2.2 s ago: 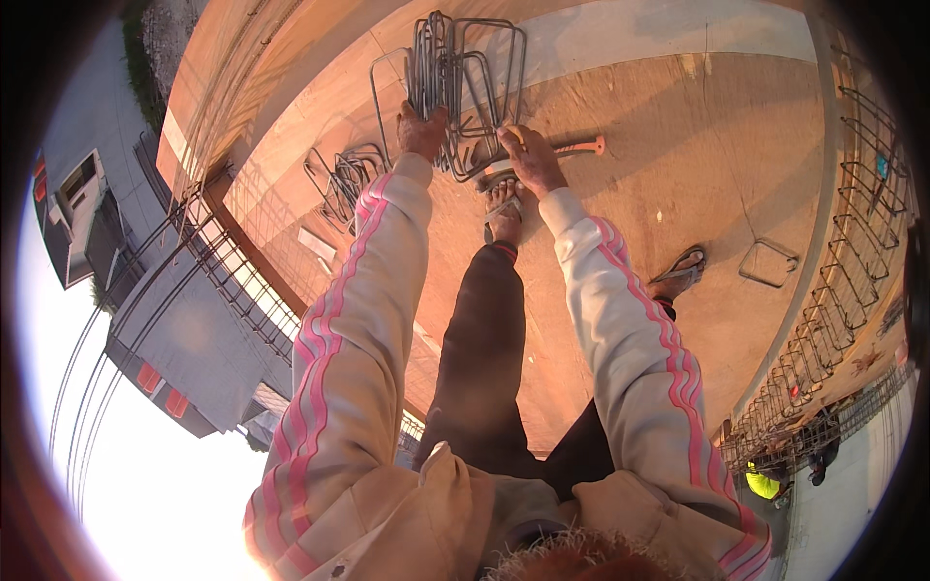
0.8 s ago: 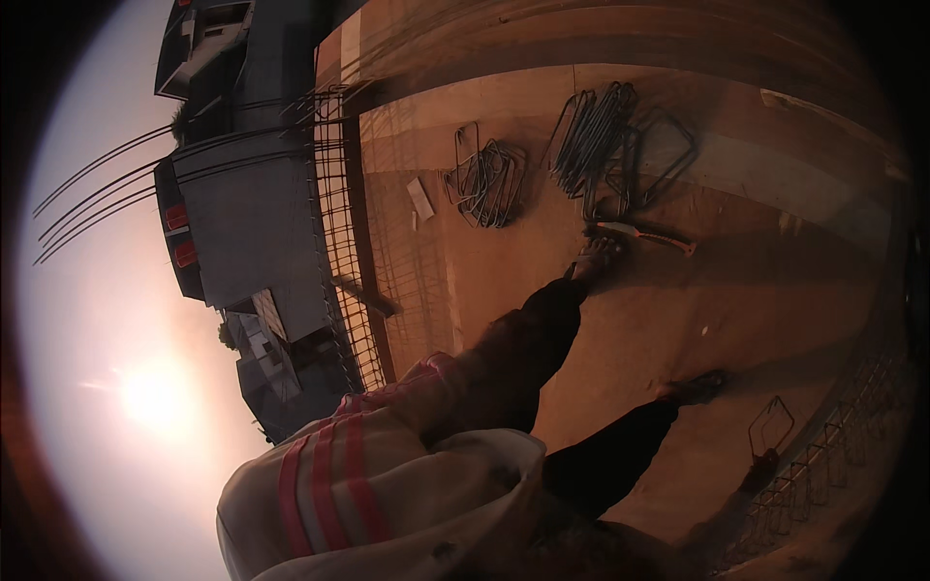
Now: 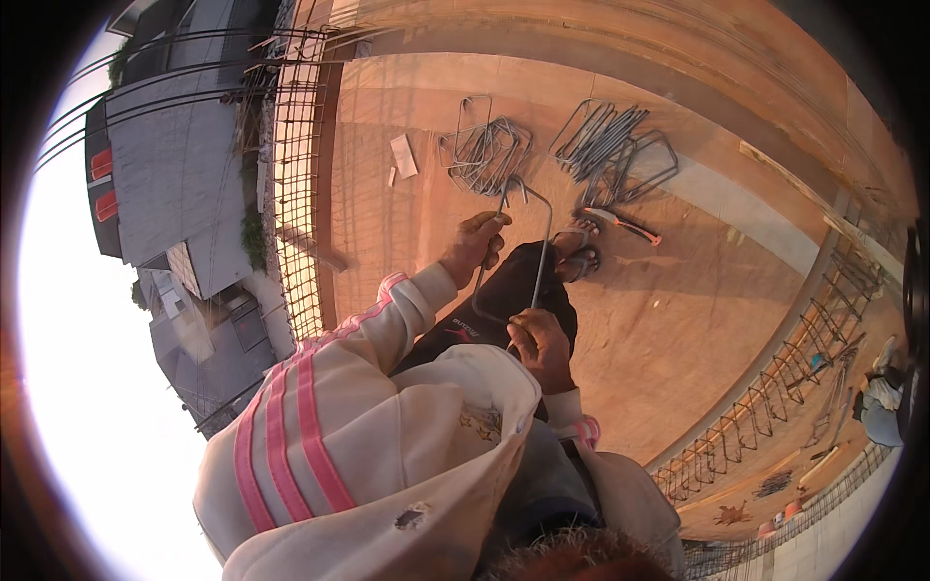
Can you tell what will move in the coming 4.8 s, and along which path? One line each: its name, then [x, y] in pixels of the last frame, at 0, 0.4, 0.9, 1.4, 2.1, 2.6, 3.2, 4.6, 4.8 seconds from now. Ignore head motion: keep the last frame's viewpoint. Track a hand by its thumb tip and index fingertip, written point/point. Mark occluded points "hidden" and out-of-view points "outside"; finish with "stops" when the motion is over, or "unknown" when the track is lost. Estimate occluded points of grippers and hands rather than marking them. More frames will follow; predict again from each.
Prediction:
rectangular steel rebar stirrup: [513, 251] [517, 207] [374, 67] [302, 88] [377, 83] [432, 169] [503, 144] [558, 67] [562, 68]
left hand: [503, 221]/[511, 226] [500, 235]/[499, 247] [385, 150]/[381, 166] [314, 149]/[315, 161] [380, 151]/[384, 165] [339, 229]/[332, 220] [300, 236]/[302, 226] [556, 37]/[550, 43] [558, 38]/[552, 43]
right hand: [522, 325]/[524, 314] [595, 273]/[599, 269] [534, 160]/[537, 161] [509, 115]/[522, 117] [472, 174]/[474, 177] [500, 193]/[494, 194] [572, 160]/[566, 163] [597, 37]/[600, 49] [596, 34]/[601, 44]

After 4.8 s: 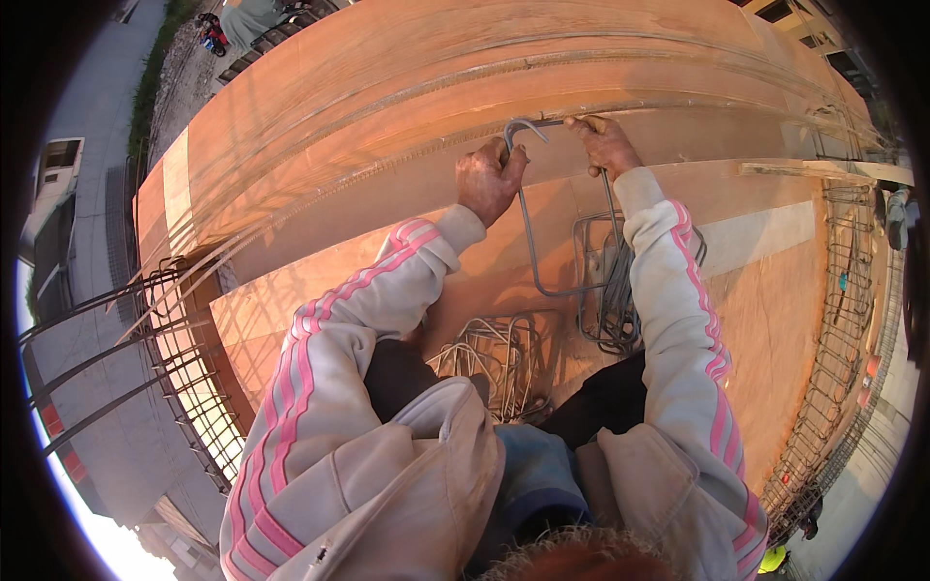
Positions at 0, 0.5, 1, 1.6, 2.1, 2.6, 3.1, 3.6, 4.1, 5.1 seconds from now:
rectangular steel rebar stirrup: [564, 206] [567, 202] [563, 199] [545, 168] [537, 132] [496, 90] [277, 189] [235, 222] [238, 219] [224, 248]
left hand: [522, 150]/[511, 163] [517, 139]/[516, 154] [500, 87]/[453, 76] [495, 95]/[466, 87] [485, 73]/[467, 74] [447, 33]/[453, 51] [251, 186]/[252, 190] [230, 238]/[213, 246] [206, 254]/[207, 264] [195, 252]/[191, 261]
right hand: [565, 114]/[570, 128] [624, 192]/[609, 197] [628, 220]/[616, 219] [606, 184]/[594, 185] [615, 148]/[585, 148] [567, 112]/[525, 111] [513, 125]/[505, 145] [554, 156]/[556, 168] [562, 154]/[567, 164] [544, 158]/[548, 164]

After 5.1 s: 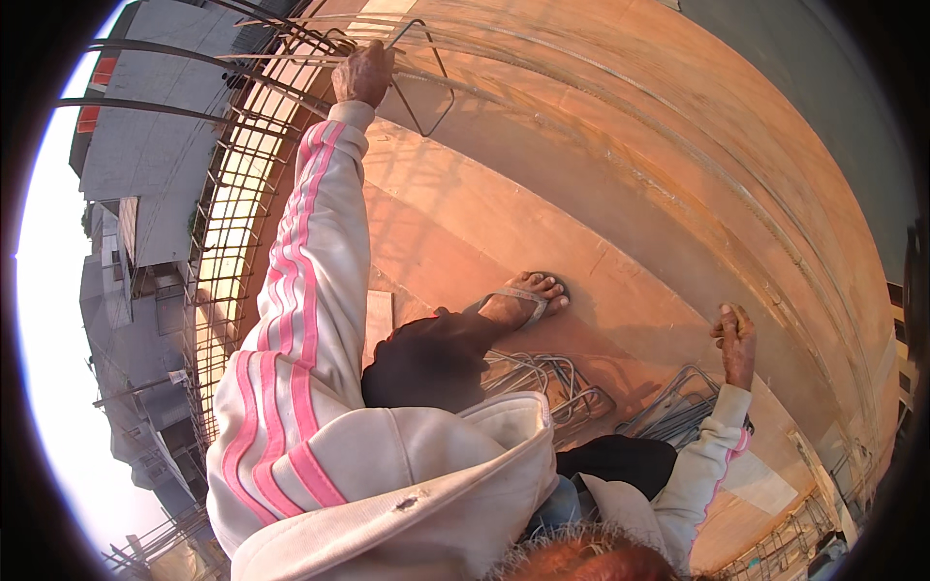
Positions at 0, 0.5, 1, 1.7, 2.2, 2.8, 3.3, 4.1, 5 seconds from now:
rectangular steel rebar stirrup: [417, 78] [396, 61] [408, 70] stops
rectangular steel rebar stirrup: hidden [537, 400] [540, 401] [706, 401] [690, 330] [704, 354] [719, 329] [726, 283] [737, 202]
left hand: [390, 54]/[376, 57] [372, 54]/[360, 51] [608, 228]/[607, 220] [654, 386]/[666, 337] [685, 296]/[672, 311] [719, 270]/[696, 275] [715, 261]/[687, 232] [748, 196]/[740, 185] [761, 117]/[755, 108]
right hand: [728, 310]/[721, 312] [724, 338]/[720, 342] [594, 405]/[593, 376] [726, 369]/[709, 361] [713, 327]/[720, 311] [737, 364]/[739, 359] [756, 342]/[757, 339] [756, 303]/[751, 309] [754, 304]/[733, 265]

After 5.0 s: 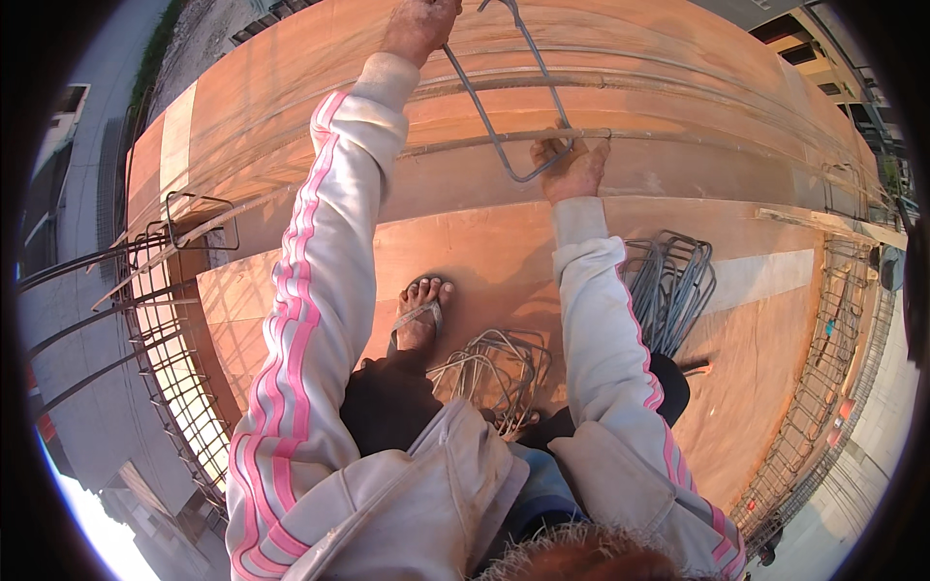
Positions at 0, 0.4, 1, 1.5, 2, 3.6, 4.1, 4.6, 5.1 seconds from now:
rectangular steel rebar stirrup: [507, 87] [323, 160] [287, 179] [289, 205] [286, 188] stops
rectangular steel rebar stirrup: hidden hidden [485, 382] [489, 381] [535, 331] [535, 243] [560, 217] [567, 212] [568, 176]
left hand: [460, 5]/[451, 4] [287, 136]/[295, 149] [244, 181]/[231, 185] [290, 205]/[281, 203] [496, 310]/[499, 291] [532, 165]/[529, 182] [530, 145]/[534, 164] [498, 86]/[484, 70] [529, 131]/[481, 93]
right hand: [609, 149]/[561, 136] [562, 147]/[521, 154] [545, 257]/[552, 252] [508, 344]/[520, 334] [571, 296]/[582, 307] [590, 160]/[598, 187] [614, 211]/[600, 210] [619, 238]/[603, 233] [618, 191]/[606, 191]

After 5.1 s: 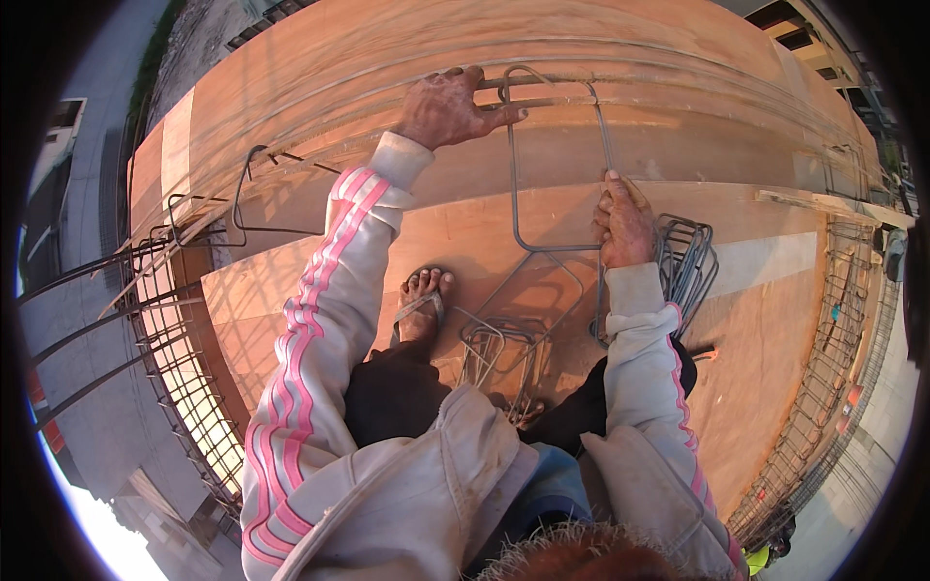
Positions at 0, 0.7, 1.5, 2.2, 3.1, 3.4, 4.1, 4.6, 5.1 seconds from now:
rectangular steel rebar stirrup: [559, 160] [539, 98] [396, 125] [361, 158] [369, 146] stops
rectangular steel rebar stirrup: hidden hidden [483, 364] [483, 364] [582, 255] [527, 258] [509, 233] [535, 217] [546, 211]
left hand: [520, 119]/[472, 84] [519, 98]/[465, 88] [394, 115]/[385, 117] [358, 171]/[345, 170] [501, 242]/[480, 223] [488, 179]/[500, 213] [505, 173]/[498, 193] [506, 158]/[501, 171] [506, 147]/[509, 170]
right hand: [612, 174]/[600, 174] [641, 132]/[577, 124] [620, 116]/[585, 122] [574, 208]/[579, 205] [586, 275]/[579, 274] [524, 345]/[519, 325] [595, 177]/[576, 184] [578, 134]/[585, 158] [604, 250]/[583, 241]

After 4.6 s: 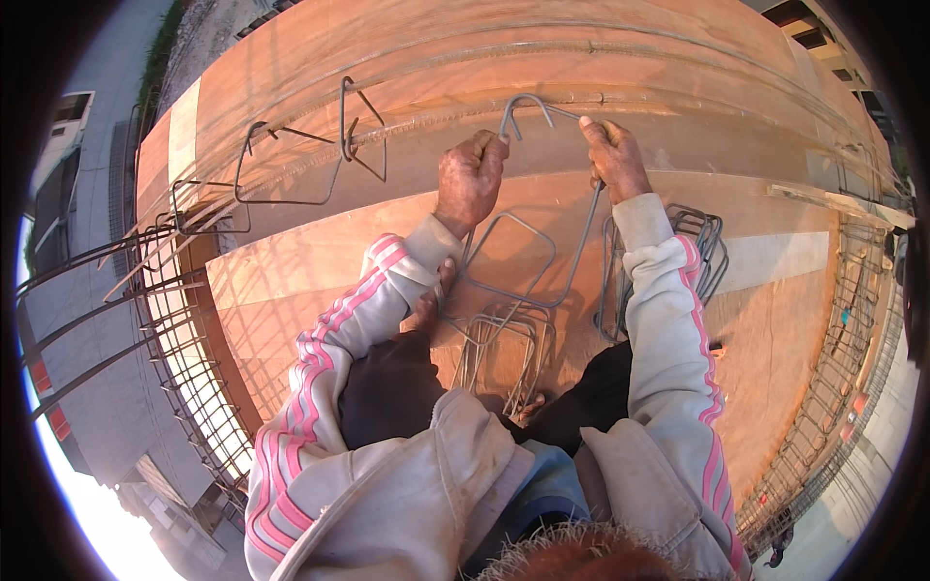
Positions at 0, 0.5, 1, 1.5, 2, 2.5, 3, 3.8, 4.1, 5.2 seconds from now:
rectangular steel rebar stirrup: [533, 200] [545, 194] [519, 164] [514, 122] [489, 75] [435, 92] [423, 132] [424, 111] stops
rectangular steel rebar stirrup: [498, 269] [498, 269] [498, 269] [498, 269] [498, 269] [498, 269] [495, 277] [516, 235] [563, 193] [530, 225]
left hand: [505, 140]/[501, 154] [505, 129]/[509, 153] [505, 100]/[466, 63] [511, 92]/[463, 73] [448, 4]/[455, 34] [455, 140]/[445, 125] [427, 148]/[411, 139] [496, 162]/[509, 190] [534, 212]/[533, 226] [525, 174]/[542, 191]
right hand: [581, 118]/[588, 142] [607, 237]/[585, 227] [577, 202]/[557, 201] [581, 147]/[554, 151] [598, 89]/[531, 92] [561, 93]/[549, 108] [542, 233]/[556, 229] [535, 320]/[539, 301] [607, 222]/[613, 197] [590, 200]/[588, 190]

